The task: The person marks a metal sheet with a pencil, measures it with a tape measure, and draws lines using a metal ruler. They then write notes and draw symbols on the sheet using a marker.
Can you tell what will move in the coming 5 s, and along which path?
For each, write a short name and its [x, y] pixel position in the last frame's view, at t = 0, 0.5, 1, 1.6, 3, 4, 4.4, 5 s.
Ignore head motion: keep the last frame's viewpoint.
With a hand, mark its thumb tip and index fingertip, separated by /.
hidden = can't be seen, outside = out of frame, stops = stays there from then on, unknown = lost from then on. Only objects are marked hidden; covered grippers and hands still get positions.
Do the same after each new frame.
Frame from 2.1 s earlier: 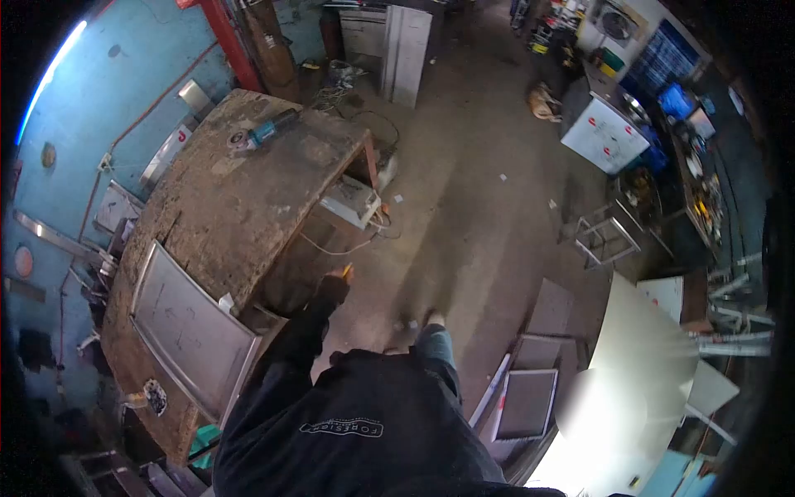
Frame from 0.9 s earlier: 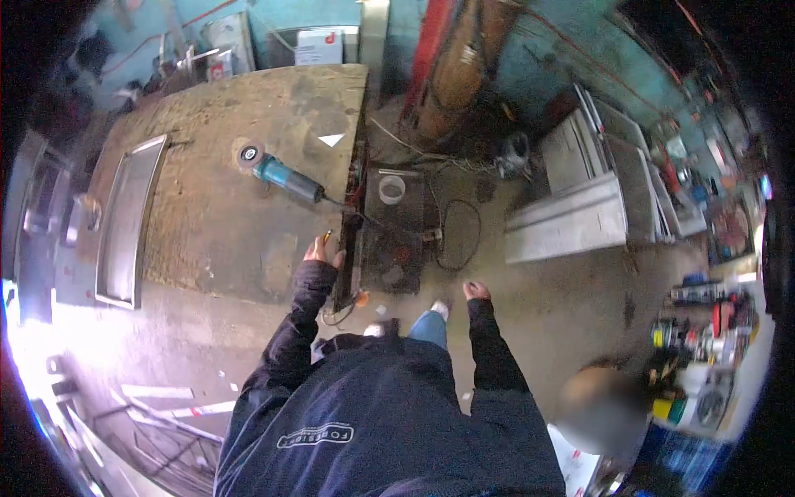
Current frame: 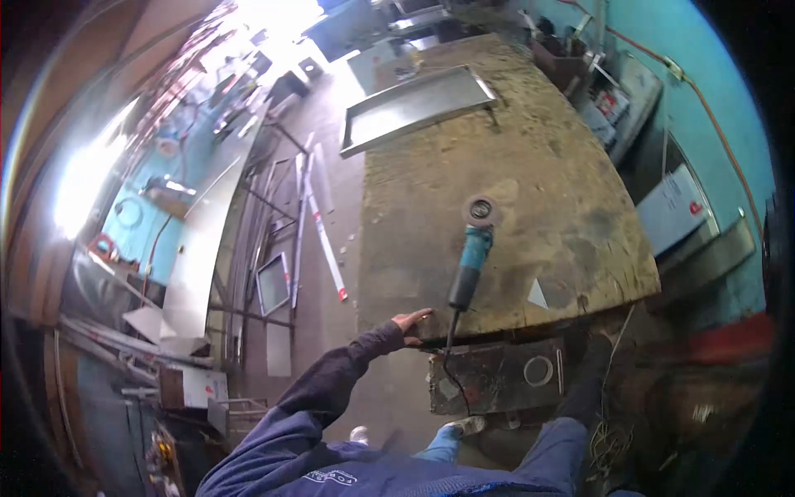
yellow pencil: hidden hidden hidden [425, 321] [269, 206] [293, 108] [281, 99] [279, 84]
small piece of sandpaper: hidden hidden hidden [572, 333] [269, 203] [296, 105] [286, 96] [282, 84]
left hand: [419, 342]/[428, 307] [418, 342]/[430, 307] [420, 344]/[431, 308] [426, 339]/[428, 319] [270, 204]/[278, 206] [294, 108]/[295, 110] [284, 96]/[282, 98] [280, 82]/[280, 84]
right hand: [599, 307]/[612, 310] [615, 314]/[624, 315] [630, 325]/[638, 323] [568, 351]/[579, 340] [270, 201]/[267, 198] [294, 103]/[295, 105] [287, 97]/[288, 99] [284, 83]/[284, 86]

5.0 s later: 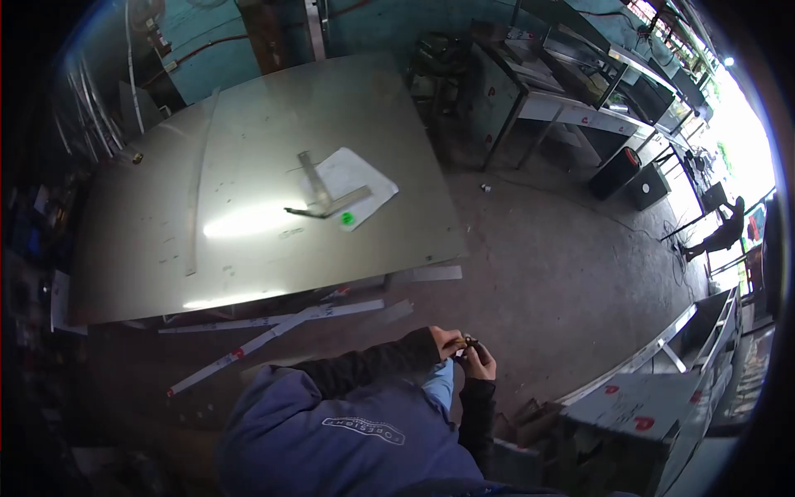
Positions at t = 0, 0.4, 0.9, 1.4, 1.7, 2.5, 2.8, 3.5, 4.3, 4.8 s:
yellow pencil: [455, 342] [509, 229] [507, 131] [469, 69] [426, 48] [361, 42] [356, 47] [340, 61] [271, 66] [252, 67]
small piece of sandpaper: [467, 344] [526, 234] [522, 135] [481, 72] [434, 46] [361, 40] [352, 48] [332, 63] [266, 70] [246, 72]
long metal ruler: [196, 186] [196, 186] [196, 186] [196, 186] [196, 186] [196, 186] [196, 186] [196, 186] [209, 145] [234, 115]
left hand: [463, 349]/[461, 343] [524, 229]/[520, 235] [518, 132]/[519, 138] [480, 68]/[479, 73] [438, 46]/[434, 49] [364, 39]/[363, 41] [354, 46]/[354, 48] [333, 61]/[334, 63] [266, 69]/[268, 70] [246, 71]/[247, 73]
right hand: [472, 346]/[469, 338] [524, 237]/[522, 240] [522, 137]/[522, 137] [481, 78]/[480, 76] [437, 47]/[434, 46] [368, 51]/[367, 54] [348, 56]/[346, 59] [259, 67]/[253, 71] [225, 89]/[214, 102] [237, 73]/[235, 81]

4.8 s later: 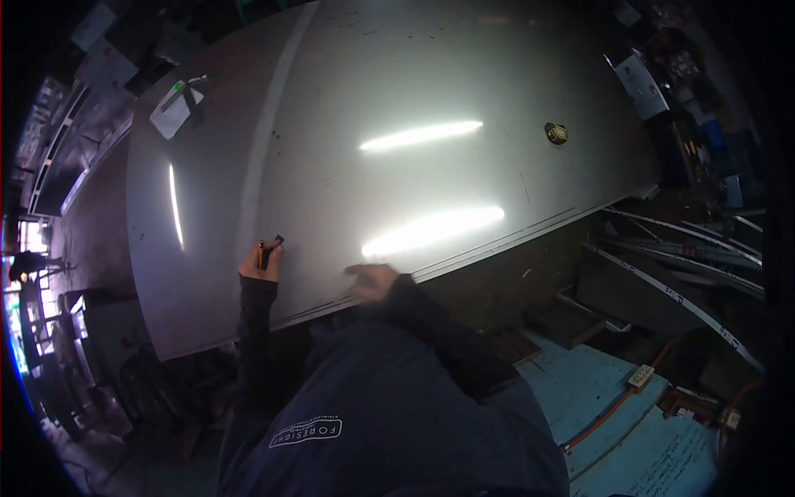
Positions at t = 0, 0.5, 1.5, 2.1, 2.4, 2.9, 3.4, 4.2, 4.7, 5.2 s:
yellow pencil: [261, 255] [399, 211] [492, 158] [496, 158] [494, 156] [494, 155] [497, 151] [494, 149] [492, 164] [491, 163]
small piece of sandpaper: [276, 241] [408, 203] [483, 144] [479, 145] [480, 144] [482, 143] [484, 140] [483, 136] [474, 153] [475, 153]
long metal ruler: [262, 130] [226, 135] stops
left hand: [277, 247]/[276, 243] [411, 208]/[405, 205] [489, 151]/[485, 144] [485, 155]/[481, 147] [485, 158]/[483, 144] [482, 160]/[483, 145] [486, 156]/[484, 143] [483, 154]/[482, 138] [479, 173]/[475, 154] [479, 173]/[475, 153]
right hand: [352, 292]/[349, 269] [539, 188]/[546, 170] [549, 124]/[557, 115] stops

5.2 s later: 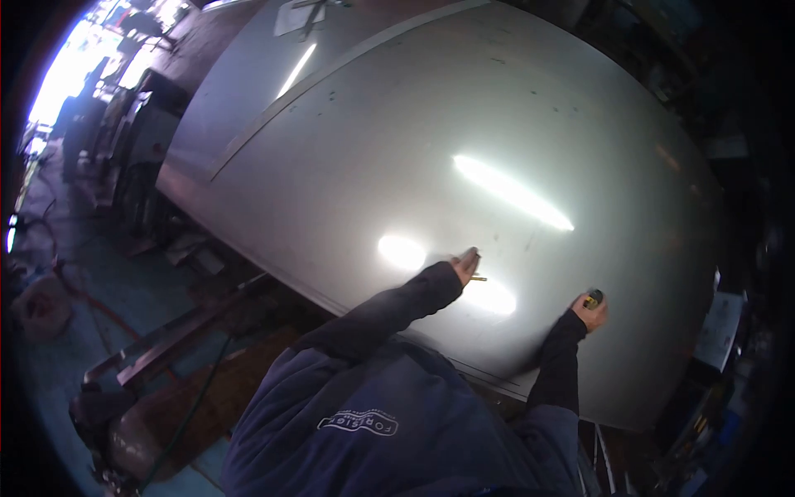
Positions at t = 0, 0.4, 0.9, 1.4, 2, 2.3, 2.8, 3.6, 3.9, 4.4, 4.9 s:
yellow pencil: [478, 278] [476, 278] [475, 279] [481, 276] [519, 271] [522, 263] [533, 255] [539, 246] [533, 246] [537, 237] [541, 226]
small piece of sandpaper: [473, 255] [476, 256] [475, 256] [478, 256] [520, 249] [524, 241] [539, 233] [540, 219] [533, 219] [538, 211] [543, 200]
left hand: [456, 276]/[474, 255] [458, 274]/[475, 257] [458, 273]/[475, 257] [466, 270]/[481, 257] [508, 263]/[521, 252] [509, 257]/[521, 247] [524, 245]/[539, 239] [527, 238]/[539, 226] [520, 238]/[529, 227] [527, 228]/[533, 219] [530, 217]/[540, 206]
right hand: [589, 294]/[602, 294] [591, 295]/[603, 294] [590, 295]/[603, 293] [590, 295]/[603, 294] [594, 290]/[607, 281] stops

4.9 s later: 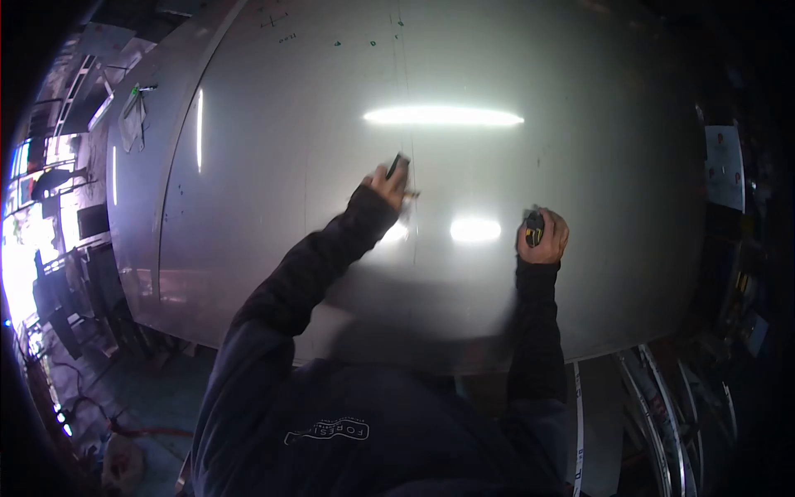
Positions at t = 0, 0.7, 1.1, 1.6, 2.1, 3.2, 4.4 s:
yellow pencil: [412, 194] [419, 152] [407, 160] [406, 135] [414, 92] [406, 75] [382, 81]
small piece of sandpaper: [400, 163] [403, 125] [393, 131] [392, 108] [398, 68] [394, 52] [391, 70]
left hand: [394, 193]/[400, 172] [398, 154]/[407, 132] [389, 154]/[392, 136] [387, 131]/[390, 119] [399, 95]/[397, 84] [389, 70]/[398, 56] [372, 77]/[393, 53]

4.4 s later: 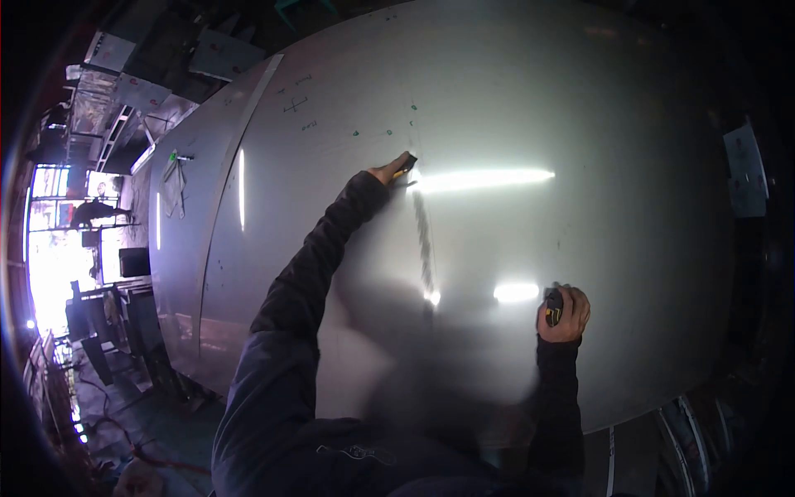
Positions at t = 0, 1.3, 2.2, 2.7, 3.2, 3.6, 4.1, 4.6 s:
yellow pencil: [401, 173] [421, 337] [425, 330] [432, 326] [456, 329] [444, 337] [445, 336] [450, 310]
small piece of sandpaper: [409, 160] [432, 313] [429, 316] [427, 319] [448, 316] [435, 319] [433, 316] [439, 291]
left hand: [391, 169]/[408, 143] [413, 337]/[427, 314] [421, 332]/[423, 312] [419, 335]/[424, 317] [440, 334]/[452, 316] [430, 331]/[437, 313] [430, 331]/[434, 313] [431, 316]/[434, 300]

